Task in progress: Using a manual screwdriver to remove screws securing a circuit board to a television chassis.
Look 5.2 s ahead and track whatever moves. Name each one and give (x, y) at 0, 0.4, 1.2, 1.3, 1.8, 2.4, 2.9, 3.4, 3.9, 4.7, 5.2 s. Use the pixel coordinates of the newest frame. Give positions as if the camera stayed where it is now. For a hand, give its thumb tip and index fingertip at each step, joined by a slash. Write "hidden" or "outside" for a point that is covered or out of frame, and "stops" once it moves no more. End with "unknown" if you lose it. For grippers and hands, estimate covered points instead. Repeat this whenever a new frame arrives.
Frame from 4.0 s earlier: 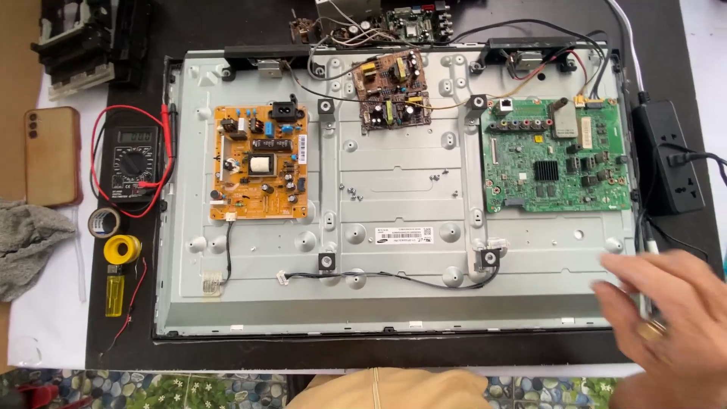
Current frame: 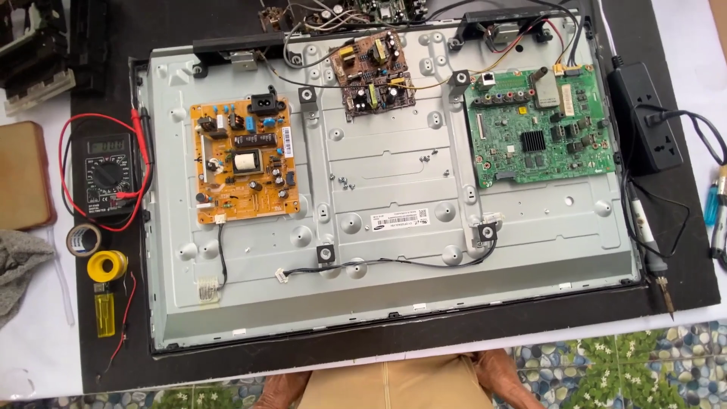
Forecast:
clear-handled screwdriver with brass cap: hidden hidden (490, 368) (490, 360) (549, 229) (487, 122) (477, 91) (605, 62) (669, 65) (593, 86) (589, 89)
right hand: (465, 361)/(469, 361) (467, 358)/(469, 356) (473, 380)/(484, 375) (477, 367)/(475, 364) (545, 270)/(542, 231) (493, 128)/(521, 115) (474, 100)/(500, 94) (642, 48)/(643, 51) outside/(713, 49) (575, 94)/(586, 84) (576, 96)/(584, 84)

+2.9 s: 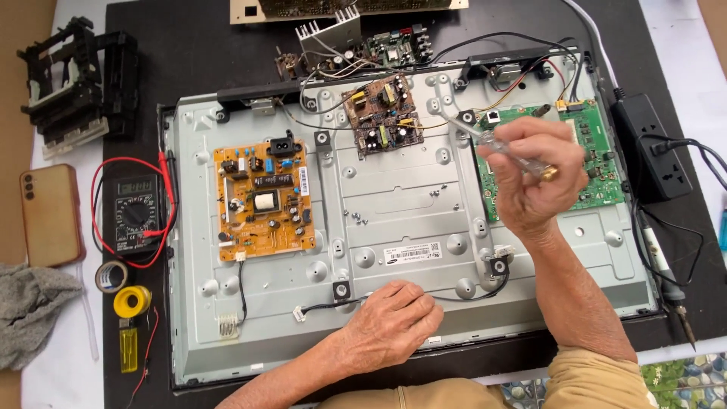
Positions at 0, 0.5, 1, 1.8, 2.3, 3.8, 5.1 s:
clear-handled screwdriver with brass cap: (500, 145) (621, 122) (682, 123) (606, 126) (602, 129) (417, 287) (415, 286)
left hand: (431, 311)/(436, 310) (436, 306)/(444, 303) (516, 281)/(514, 207) (532, 259)/(510, 199) (535, 257)/(510, 202) (411, 279)/(426, 285) (409, 276)/(425, 282)
right hand: (497, 154)/(522, 148) (656, 113)/(656, 113) outside/(723, 111) (588, 133)/(599, 124) (589, 135)/(596, 124) (446, 187)/(449, 184) (488, 105)/(486, 110)

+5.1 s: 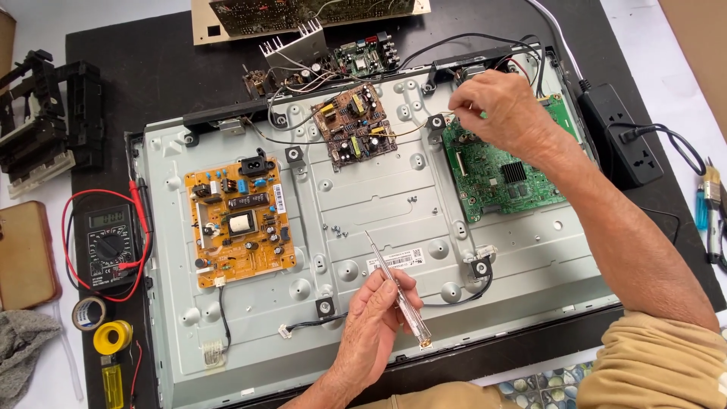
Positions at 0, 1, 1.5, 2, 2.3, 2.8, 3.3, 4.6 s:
right hand: (457, 104)/(456, 109) (455, 114)/(443, 108) (459, 116)/(438, 105) (455, 108)/(436, 108) (462, 110)/(437, 112) stops

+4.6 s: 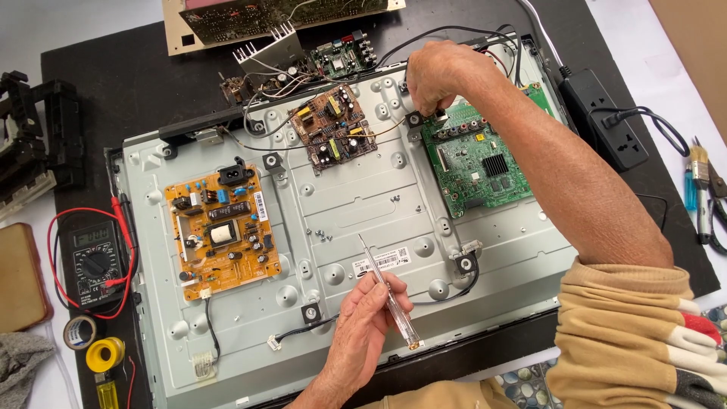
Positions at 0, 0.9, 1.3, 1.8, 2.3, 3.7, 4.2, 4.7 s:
clear-handled screwdriver with brass cap: (390, 293) (390, 294) (392, 294) (398, 307) (415, 213) (473, 125) stops
left hand: (382, 286)/(400, 288) (383, 287)/(402, 292) (386, 287)/(403, 291) (392, 300)/(411, 300) (417, 204)/(423, 214) (431, 115)/(427, 125) stops
right hand: (429, 113)/(420, 110) (436, 100)/(432, 101) (437, 105)/(430, 103) (442, 89)/(428, 104) (444, 251)/(437, 253) (478, 124)/(477, 114) (476, 123)/(477, 116) (478, 128)/(477, 121)

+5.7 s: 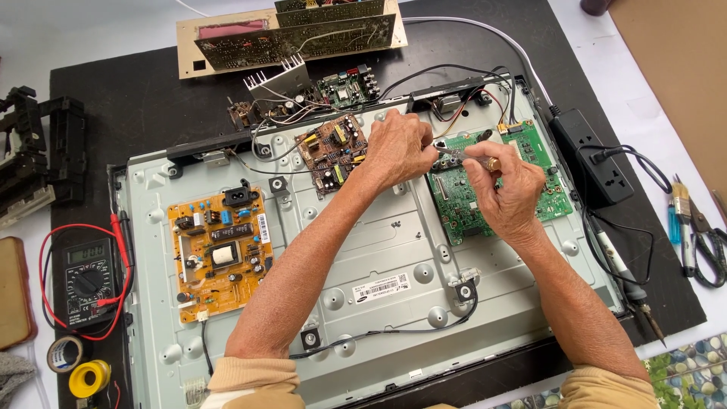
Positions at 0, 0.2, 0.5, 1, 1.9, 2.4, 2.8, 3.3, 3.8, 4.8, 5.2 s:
clear-handled screwdriver with brass cap: (467, 158) (466, 157) (467, 156) (467, 156) (469, 153) (467, 158) (452, 164) (452, 163) (459, 157) stops
right hand: (469, 155)/(470, 147) (469, 154)/(470, 145) (470, 153)/(471, 144) (469, 154)/(471, 147) (475, 148)/(475, 143) (470, 155)/(471, 146) (441, 159)/(445, 154) (443, 160)/(444, 154) (456, 155)/(457, 149) (459, 159)/(460, 151) (466, 154)/(464, 147)

